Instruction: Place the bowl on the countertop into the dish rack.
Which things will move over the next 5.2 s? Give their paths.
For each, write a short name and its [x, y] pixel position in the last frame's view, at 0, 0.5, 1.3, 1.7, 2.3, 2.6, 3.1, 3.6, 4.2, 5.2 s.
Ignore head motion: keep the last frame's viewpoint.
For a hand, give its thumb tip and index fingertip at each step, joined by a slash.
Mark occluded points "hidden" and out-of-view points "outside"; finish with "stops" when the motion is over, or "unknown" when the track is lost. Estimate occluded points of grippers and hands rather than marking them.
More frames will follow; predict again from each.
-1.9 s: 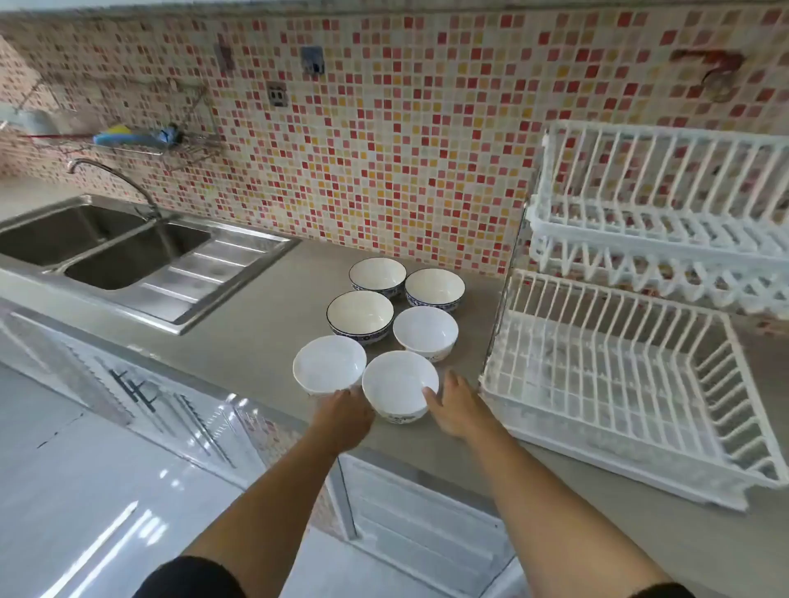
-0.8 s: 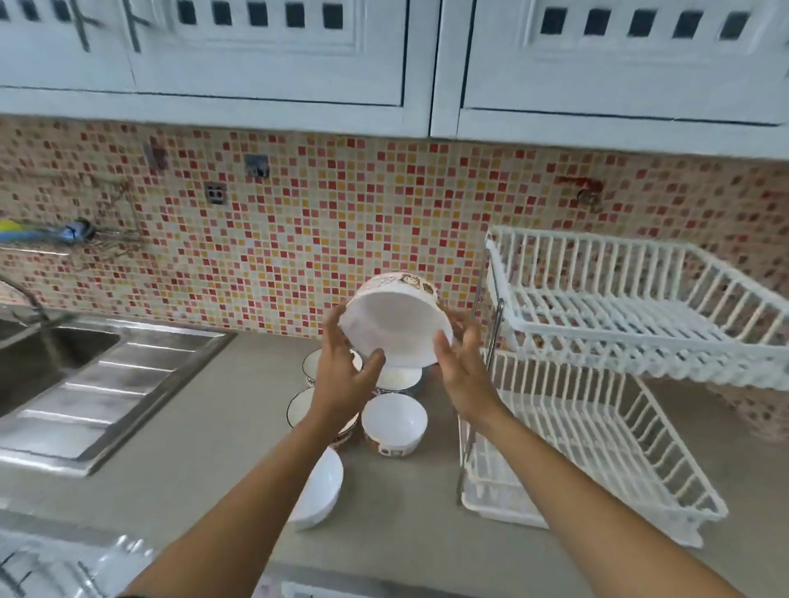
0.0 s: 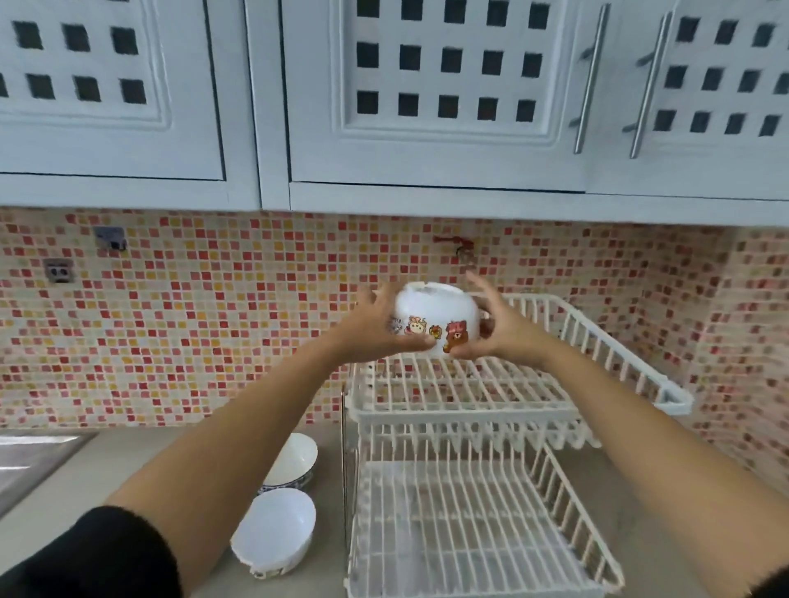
white bowl with cartoon bears: [435, 318] [430, 354] [426, 360] [426, 360] [426, 360] [426, 360] [426, 360] [426, 360] hidden hidden
white bowl with green cartoon band: outside outside outside outside [126, 498] [194, 312] [434, 274] [434, 333] [438, 358] [438, 358]
left hand: [435, 344]/[409, 287] [427, 381]/[409, 324] [164, 409]/[153, 402] outside [47, 511]/[51, 492] [139, 315]/[145, 312] [438, 288]/[403, 255] [440, 359]/[408, 306] [366, 245]/[333, 212] [226, 568]/[218, 555]
right hand: [446, 359]/[460, 276] [441, 388]/[438, 317] [190, 392]/[209, 352] outside/[209, 572] [187, 483]/[194, 460] [273, 294]/[273, 286] [462, 292]/[477, 243] [456, 356]/[457, 301] [368, 249]/[381, 199] [283, 527]/[314, 497]

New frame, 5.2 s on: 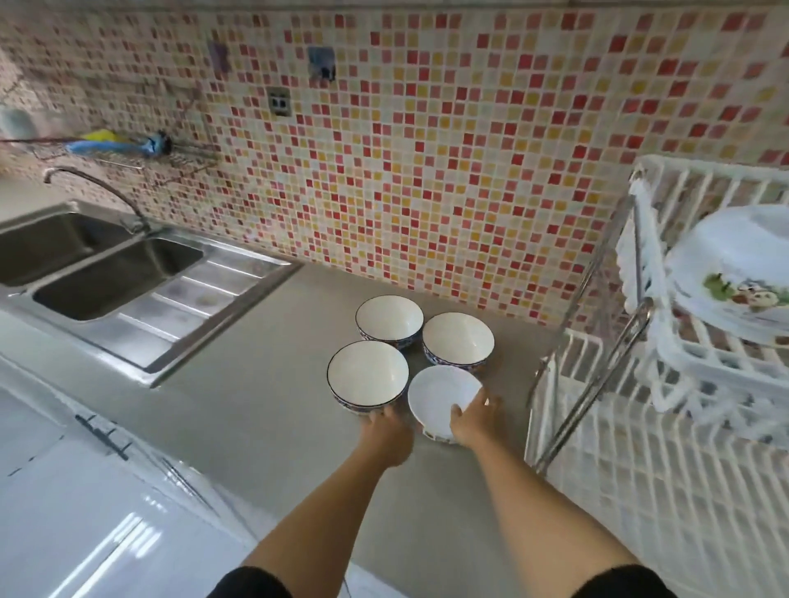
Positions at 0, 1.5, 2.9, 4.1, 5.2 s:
white cartoon bowl with QR code: [443, 402] outside outside stops
bowl with blue geometric band: [367, 377] [367, 377] [367, 377] [371, 376] [449, 181]
left hand: [405, 425]/[396, 408] outside [713, 223]/[676, 124] [340, 378]/[327, 346] [261, 66]/[339, 127]

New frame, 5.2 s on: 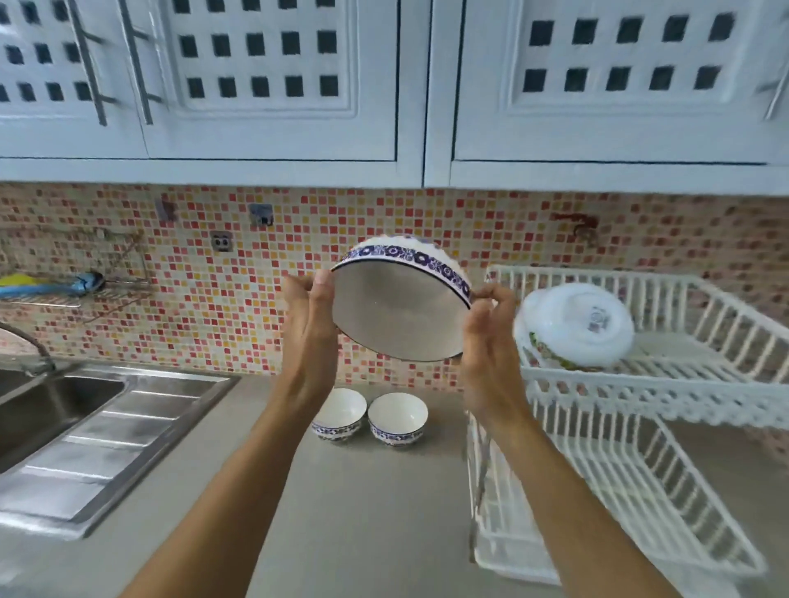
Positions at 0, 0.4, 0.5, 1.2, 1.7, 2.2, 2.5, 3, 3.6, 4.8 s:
bowl with blue geometric band: [401, 298] [699, 230] [768, 230] [751, 307] [704, 335] [688, 337] [676, 352] stops
blue floral bowl: [398, 418] [398, 418] [398, 418] [398, 418] [398, 418] [398, 418] [398, 418] [398, 418] [398, 418] [395, 453]
left hand: [330, 267]/[344, 279] [596, 226]/[566, 248] [675, 241]/[620, 254] [708, 341]/[707, 276] [672, 365]/[666, 309] [654, 348]/[658, 310] [659, 336]/[677, 291] [569, 278]/[547, 239] [359, 413]/[346, 409] [368, 434]/[365, 444]
right hand: [488, 295]/[475, 299] [785, 247]/[760, 181] outside [787, 353]/[755, 260] [746, 370]/[696, 291] [727, 375]/[679, 298] [749, 335]/[700, 272] [608, 277]/[610, 229] [400, 401]/[416, 378] [416, 466]/[420, 469]

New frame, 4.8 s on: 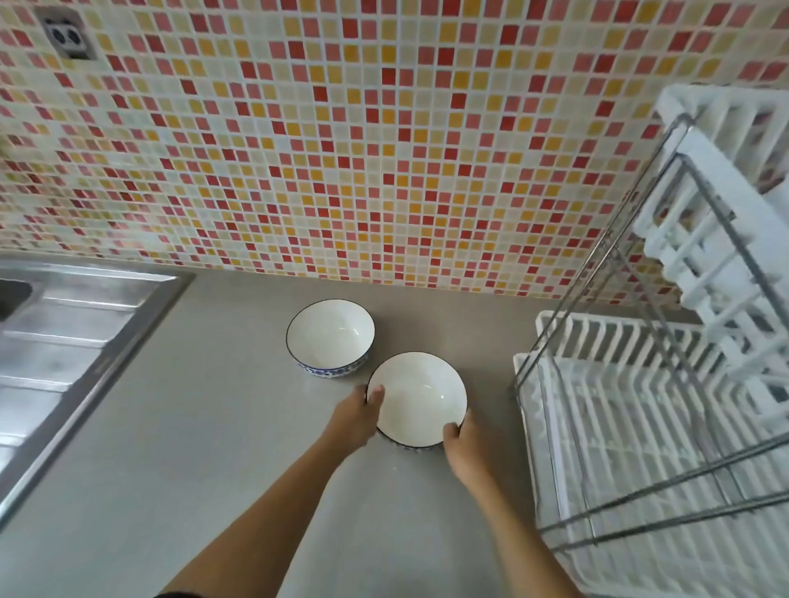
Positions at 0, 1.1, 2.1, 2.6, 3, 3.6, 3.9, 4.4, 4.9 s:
blue floral bowl: [417, 399] hidden outside outside outside outside stops

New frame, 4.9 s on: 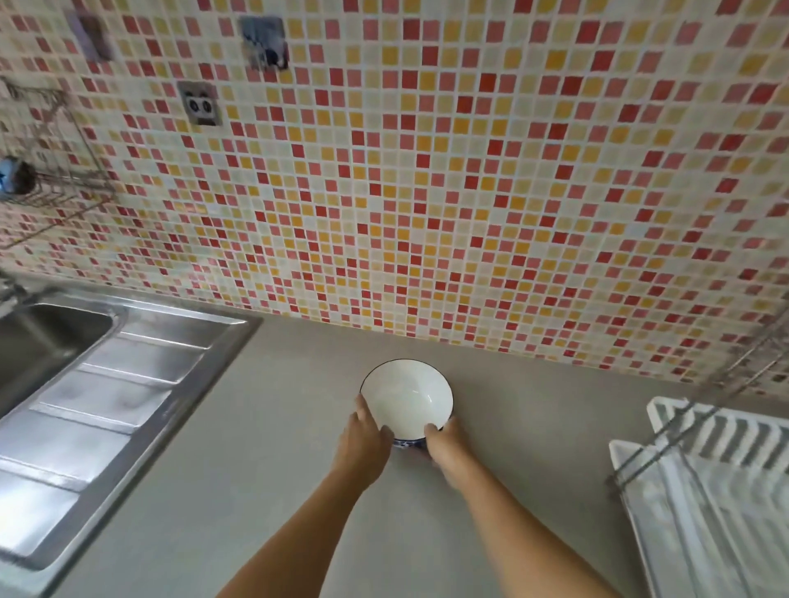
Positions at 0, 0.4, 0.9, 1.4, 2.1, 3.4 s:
blue floral bowl: [406, 402] [402, 420] [471, 409] hidden hidden outside
left hand: [383, 425]/[355, 392] [370, 416]/[364, 362] [386, 343]/[408, 339] unknown
right hand: [432, 432]/[432, 423] [438, 447]/[443, 413] [550, 378]/[541, 331] unknown

